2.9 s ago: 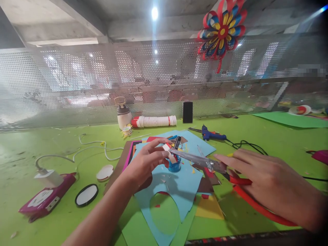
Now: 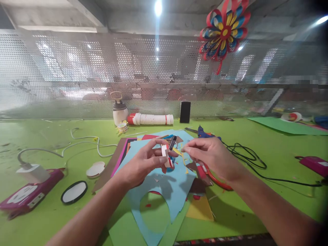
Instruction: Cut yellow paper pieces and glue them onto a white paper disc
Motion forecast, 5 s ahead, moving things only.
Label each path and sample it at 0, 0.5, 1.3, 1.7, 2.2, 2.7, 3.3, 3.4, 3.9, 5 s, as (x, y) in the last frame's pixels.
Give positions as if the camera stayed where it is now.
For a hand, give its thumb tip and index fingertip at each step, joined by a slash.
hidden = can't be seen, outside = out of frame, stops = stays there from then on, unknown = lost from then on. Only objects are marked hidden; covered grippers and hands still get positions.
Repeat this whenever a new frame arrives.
white paper disc with red trim: (167, 155) (162, 148) (170, 154) (173, 156) (168, 150) (174, 154) (174, 155) (174, 155) (173, 157) (171, 156)
left hand: (169, 158)/(169, 145) (164, 149)/(168, 137) (172, 157)/(176, 144) (176, 160)/(180, 148) (174, 154)/(167, 146) (178, 163)/(168, 155) (175, 167)/(177, 145) (171, 165)/(178, 147) (167, 155)/(174, 153) (168, 153)/(174, 149)
right hand: (185, 148)/(187, 158) (178, 160)/(171, 150) (175, 163)/(173, 162) (178, 162)/(177, 167) (182, 150)/(179, 149) (181, 149)/(178, 157) (182, 150)/(179, 151) (181, 150)/(179, 151) (182, 152)/(178, 154) (182, 147)/(177, 151)

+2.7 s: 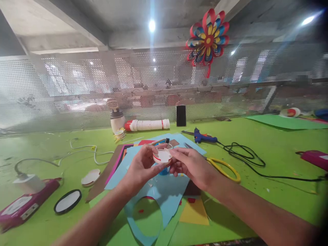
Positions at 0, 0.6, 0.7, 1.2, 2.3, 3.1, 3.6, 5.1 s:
white paper disc with red trim: (162, 156) (163, 156) (163, 157) (162, 159) (161, 158) (159, 154) (158, 159) (109, 167)
left hand: (166, 164)/(157, 157) (163, 168)/(167, 147) (160, 166)/(167, 149) (156, 156)/(163, 155) (157, 155)/(164, 151) (158, 157)/(158, 153) (160, 163)/(159, 158) (112, 162)/(112, 158)
right hand: (168, 150)/(167, 158) (169, 151)/(168, 153) (169, 151)/(169, 153) (169, 153)/(168, 155) (170, 147)/(168, 153) (167, 155)/(165, 153) (165, 165)/(161, 158) (162, 173)/(160, 179)

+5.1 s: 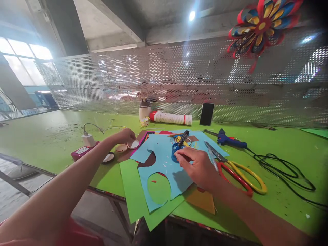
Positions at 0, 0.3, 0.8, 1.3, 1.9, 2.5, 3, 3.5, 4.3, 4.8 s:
white paper disc with red trim: (133, 144) (133, 143) (132, 140) (129, 139) hidden hidden hidden (128, 140) stops
stack of blue and green paper sheets: (163, 171) (163, 171) (163, 171) (163, 171) (163, 171) (163, 171) (163, 171) (163, 171) (162, 172) (160, 162)
left hand: (136, 141)/(136, 138) (134, 141)/(134, 138) (131, 137)/(131, 133) (131, 138)/(130, 134) (153, 133)/(152, 129) (146, 127)/(147, 129) (149, 130)/(150, 132) (140, 187)/(151, 170) (131, 185)/(138, 183) (141, 175)/(145, 159)
right hand: (177, 155)/(174, 160) (177, 155)/(175, 160) (177, 155)/(175, 160) (177, 154)/(174, 160) (181, 149)/(179, 153) (160, 234)/(148, 196) (173, 215)/(163, 181) (233, 219)/(221, 206) (191, 221)/(184, 197) (178, 167)/(178, 173)

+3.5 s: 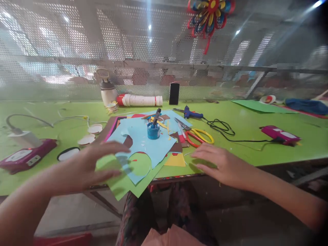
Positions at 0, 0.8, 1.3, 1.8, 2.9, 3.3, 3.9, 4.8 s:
yellow paper sheet: (175, 160) (175, 160) (175, 160) (144, 157) (152, 165) (160, 165) (160, 168) (170, 184)
stack of blue and green paper sheets: (143, 147) (141, 149) (137, 142) (138, 140) (141, 135) (140, 134) (139, 134) (136, 139)
left hand: (121, 168)/(129, 151) (110, 171)/(117, 167) (119, 159)/(120, 144) unknown
right hand: (197, 164)/(189, 159) (170, 177)/(163, 162) (154, 142)/(155, 147) (159, 178)/(158, 160) (175, 182)/(167, 180) (113, 189)/(113, 174) (124, 201)/(120, 198) outside

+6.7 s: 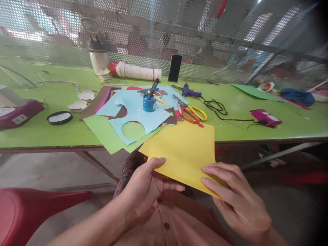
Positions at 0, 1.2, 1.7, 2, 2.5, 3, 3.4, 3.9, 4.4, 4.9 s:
yellow paper sheet: (182, 153) (181, 161) (169, 140) (165, 133) (143, 131) (124, 125) (130, 132) (135, 134) (134, 136) (131, 132)
left hand: (168, 160)/(176, 152) (152, 152)/(154, 120) unknown

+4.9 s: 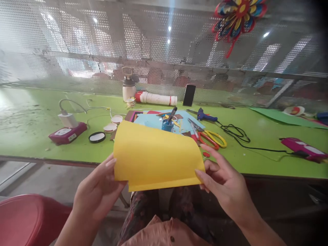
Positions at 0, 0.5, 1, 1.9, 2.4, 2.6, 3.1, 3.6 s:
yellow paper sheet: (156, 156) (154, 174) (174, 166) (169, 172) (122, 126) (137, 123) (164, 168) (172, 167)
left hand: (118, 160)/(122, 153) (116, 145)/(126, 142) (128, 155)/(133, 138) (140, 167)/(148, 159) unknown
right hand: (198, 168)/(200, 147) (200, 184)/(193, 163) (220, 157)/(216, 142) (194, 129)/(189, 122) (193, 129)/(190, 128) (178, 112)/(180, 113) (191, 136)/(186, 132) (217, 202)/(196, 188)

